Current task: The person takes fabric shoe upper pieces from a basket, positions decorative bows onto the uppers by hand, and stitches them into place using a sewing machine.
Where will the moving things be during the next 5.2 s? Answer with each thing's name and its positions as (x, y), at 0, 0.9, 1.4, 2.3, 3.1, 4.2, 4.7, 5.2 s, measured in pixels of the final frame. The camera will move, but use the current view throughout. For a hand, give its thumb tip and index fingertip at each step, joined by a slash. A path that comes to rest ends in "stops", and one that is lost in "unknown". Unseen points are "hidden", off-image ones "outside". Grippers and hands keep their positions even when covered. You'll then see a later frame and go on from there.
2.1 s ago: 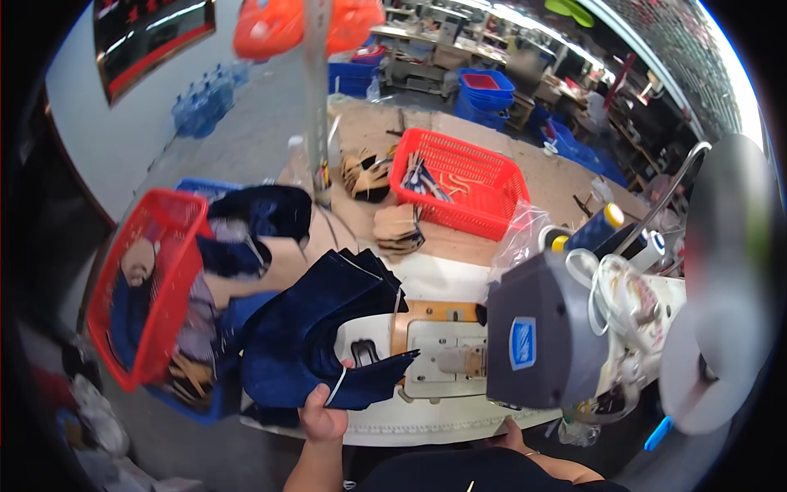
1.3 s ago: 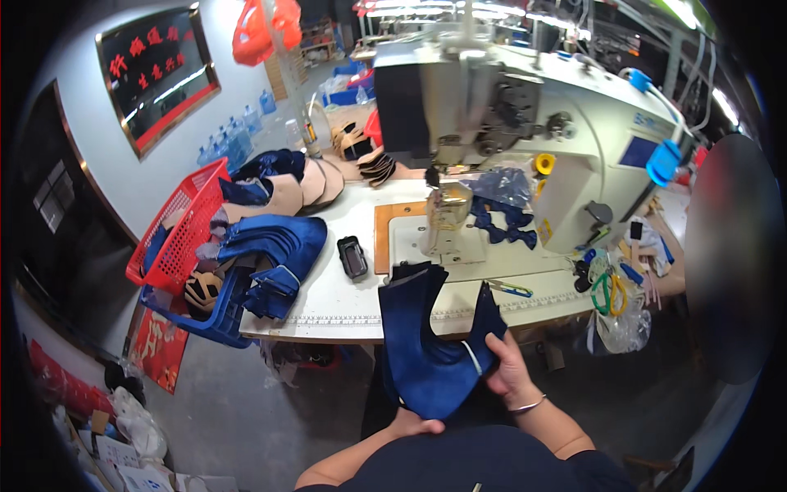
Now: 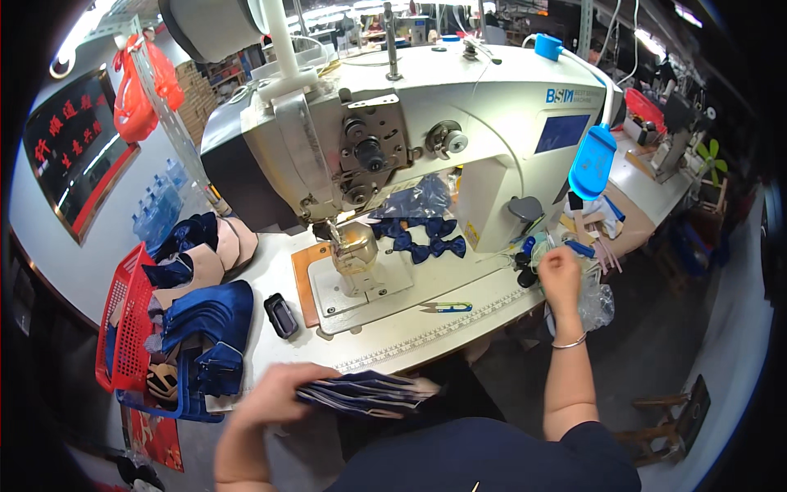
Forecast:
stack of navy shoe uppers: (366, 394) (282, 382) (256, 383) (373, 321) (396, 356) stops
navy satin bow: (412, 248) (412, 248) (412, 248) (415, 249) (390, 326) (370, 330) (420, 280) (379, 303)
navy U-shaped shoe upper: hidden hidden hidden hidden hidden (365, 304) (381, 318) (361, 308)
left hand: (329, 403)/(342, 374) (273, 368)/(224, 358) (267, 373)/(243, 353) (366, 319)/(343, 306) (385, 346)/(364, 313) (355, 335)/(358, 329) (364, 332)/(337, 306) (350, 315)/(363, 310)
right hand: (545, 261)/(548, 260) (363, 371)/(346, 359) (351, 371)/(336, 372) (431, 257)/(434, 253) (420, 321)/(412, 299) (394, 326)/(395, 333) (443, 281)/(440, 286) (405, 299)/(402, 303)

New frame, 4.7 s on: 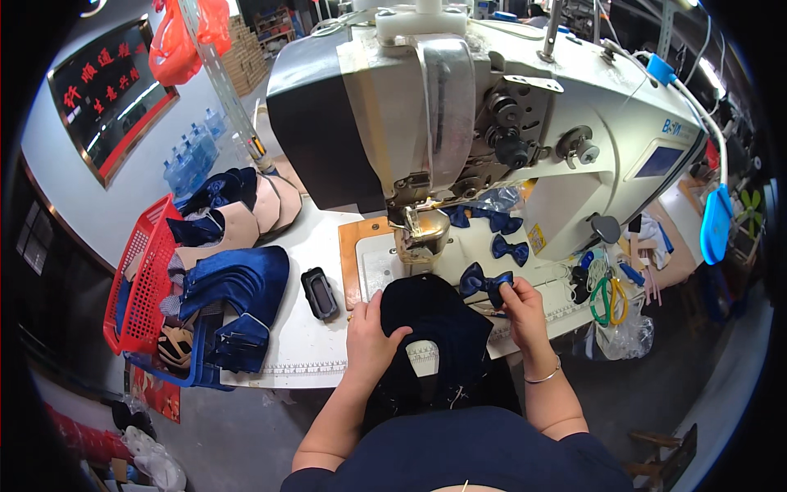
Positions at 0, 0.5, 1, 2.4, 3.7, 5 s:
navy satin bow: (486, 284) (442, 306) (434, 299) (421, 323) (432, 330) (419, 310)
navy U-shaped shoe upper: (428, 312) (412, 301) (427, 290) (420, 306) (425, 309) (419, 289)
left hand: (407, 324)/(382, 293) (400, 309)/(413, 303) (406, 295)/(421, 305) (412, 328)/(415, 317) (421, 336)/(419, 326) (403, 313)/(402, 311)
right hand: (501, 284)/(497, 288) (462, 300)/(458, 302) (457, 294)/(451, 299) (440, 313)/(449, 297) (443, 332)/(439, 322) (433, 316)/(439, 303)

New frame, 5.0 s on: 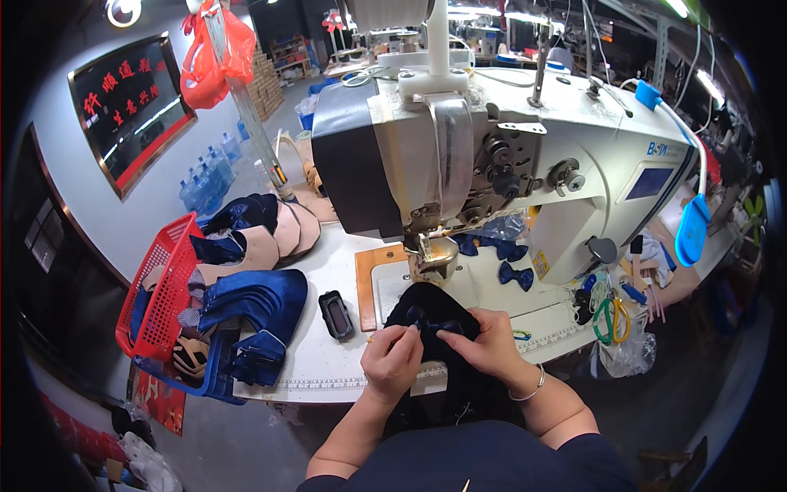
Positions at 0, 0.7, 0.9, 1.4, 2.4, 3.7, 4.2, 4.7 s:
navy satin bow: (430, 325) (434, 330) (436, 342) (433, 343) (435, 345) (447, 319) (441, 251) (436, 249)
navy U-shaped shoe upper: (430, 310) (436, 315) (434, 326) (431, 328) (433, 329) (445, 304) (428, 258) (423, 259)
left hand: (416, 332)/(415, 330) (422, 341)/(415, 324) (432, 348)/(428, 317) (430, 349)/(434, 332) (428, 351)/(433, 328) (430, 325)/(436, 317) (423, 262)/(421, 250) (415, 259)/(419, 237)
right hand: (443, 334)/(449, 322) (447, 338)/(439, 322) (447, 345)/(435, 328) (442, 347)/(440, 337) (447, 347)/(440, 330) (456, 317)/(449, 300) (447, 251)/(444, 247) (443, 243)/(437, 235)

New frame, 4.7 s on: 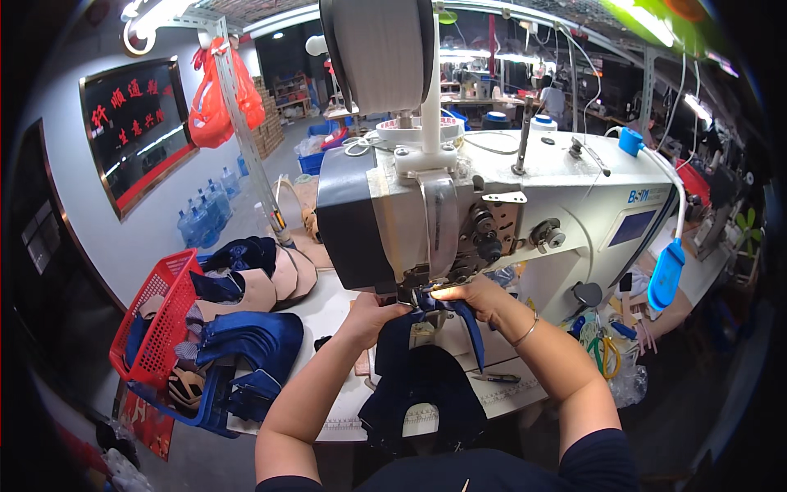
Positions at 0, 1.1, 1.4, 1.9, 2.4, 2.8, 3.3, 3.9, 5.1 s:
navy satin bow: (428, 299) (434, 363) (431, 369) (431, 372) (417, 368) (412, 366) (411, 342) (415, 311) (402, 327)
navy U-shaped shoe upper: (416, 307) (432, 349) (430, 358) (428, 360) (413, 354) (410, 353) (406, 330) (403, 313) (409, 329)
left hand: (408, 308)/(412, 287) (413, 368)/(423, 349) (422, 381)/(425, 370) (426, 378)/(426, 366) (417, 371)/(415, 362) (411, 375)/(412, 364) (400, 342)/(405, 338) (397, 303)/(400, 301) (379, 343)/(378, 333)
right hand: (435, 293)/(430, 285) (447, 357)/(440, 345) (443, 371)/(440, 359) (441, 373)/(439, 360) (440, 365)/(447, 361) (426, 384)/(419, 371) (444, 347)/(436, 332) (434, 310)/(427, 297) (505, 385)/(503, 378)

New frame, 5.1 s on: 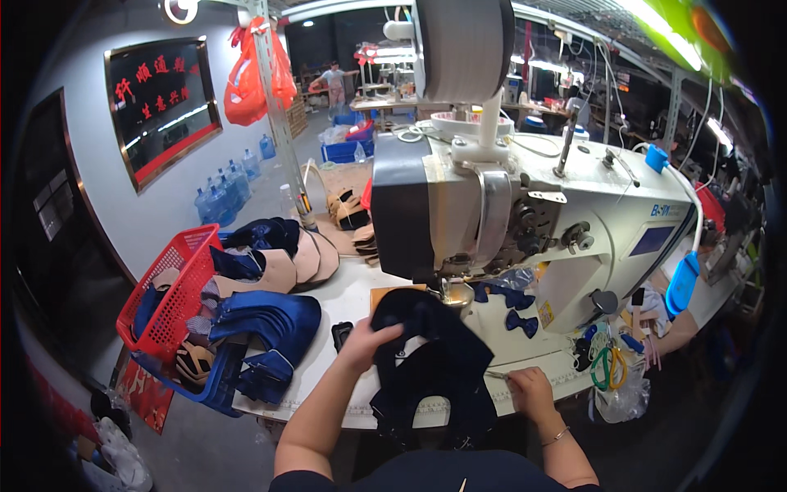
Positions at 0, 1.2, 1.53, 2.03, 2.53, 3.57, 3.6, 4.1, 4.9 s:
navy satin bow: (421, 317) hidden hidden (348, 295) (355, 281) stops
navy U-shaped shoe upper: (428, 320) (420, 379) (420, 379) (356, 293) (352, 285) stops
thread snips: (502, 376) (417, 394) (423, 393) (507, 369) (510, 382) (504, 384) (507, 385) (532, 335) (491, 365)
small black phone-like device: (342, 336) (342, 336) (342, 336) (342, 336) (359, 342) (147, 364) (147, 362) hidden hidden
navy satin bow: (521, 323) (521, 323) (521, 323) (521, 323) (521, 323) (521, 323) (521, 323) (521, 323) (447, 372)
left hand: (401, 328)/(400, 319) (401, 415)/(410, 406) (404, 417)/(410, 406) (321, 307)/(319, 298) (370, 350)/(359, 329) (170, 365)/(161, 364) (174, 364)/(167, 362) (195, 367)/(187, 362) (432, 367)/(434, 365)
right hand: (515, 383)/(514, 376) (431, 402)/(434, 393) (435, 398)/(439, 391) (508, 374)/(514, 365) (511, 386)/(518, 379) (512, 386)/(517, 378) (514, 388)/(519, 379) (531, 339)/(530, 332) (466, 374)/(464, 367)

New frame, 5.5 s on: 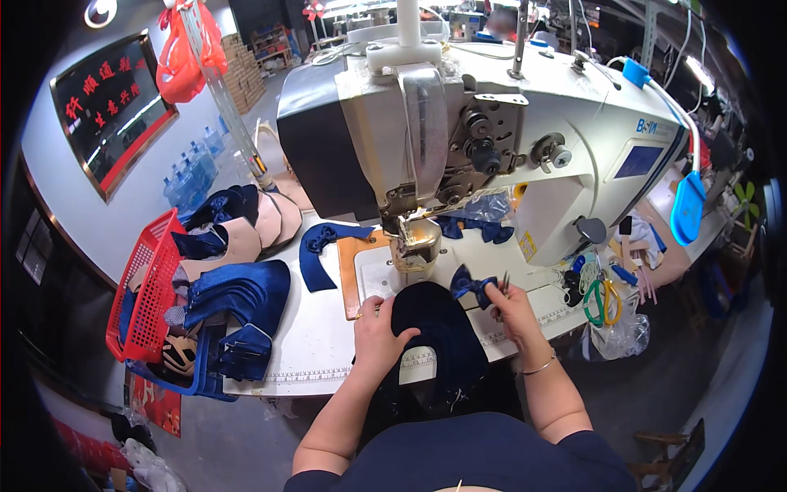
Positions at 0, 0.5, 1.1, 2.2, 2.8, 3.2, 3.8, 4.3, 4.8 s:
thread snips: (504, 285) (475, 311) (476, 307) (453, 322) (457, 312) hidden hidden hidden hidden
navy satin bow: (473, 287) (440, 317) (434, 313) (420, 328) (422, 329) (425, 334) (431, 322) (433, 315) (428, 338)
left hand: (417, 331)/(392, 298) (408, 325)/(396, 304) (400, 307)/(416, 319) (404, 322)/(416, 319) (415, 336)/(416, 326) (417, 342)/(418, 333) (405, 329)/(391, 318) (430, 330)/(427, 325) (433, 348)/(431, 322)
right hand: (487, 284)/(483, 290) (456, 317)/(456, 309) (457, 307)/(461, 306) (434, 323)/(450, 324) (434, 332)/(432, 313) (436, 336)/(434, 329) (442, 326)/(441, 316) (440, 321)/(439, 312) (441, 341)/(436, 331)

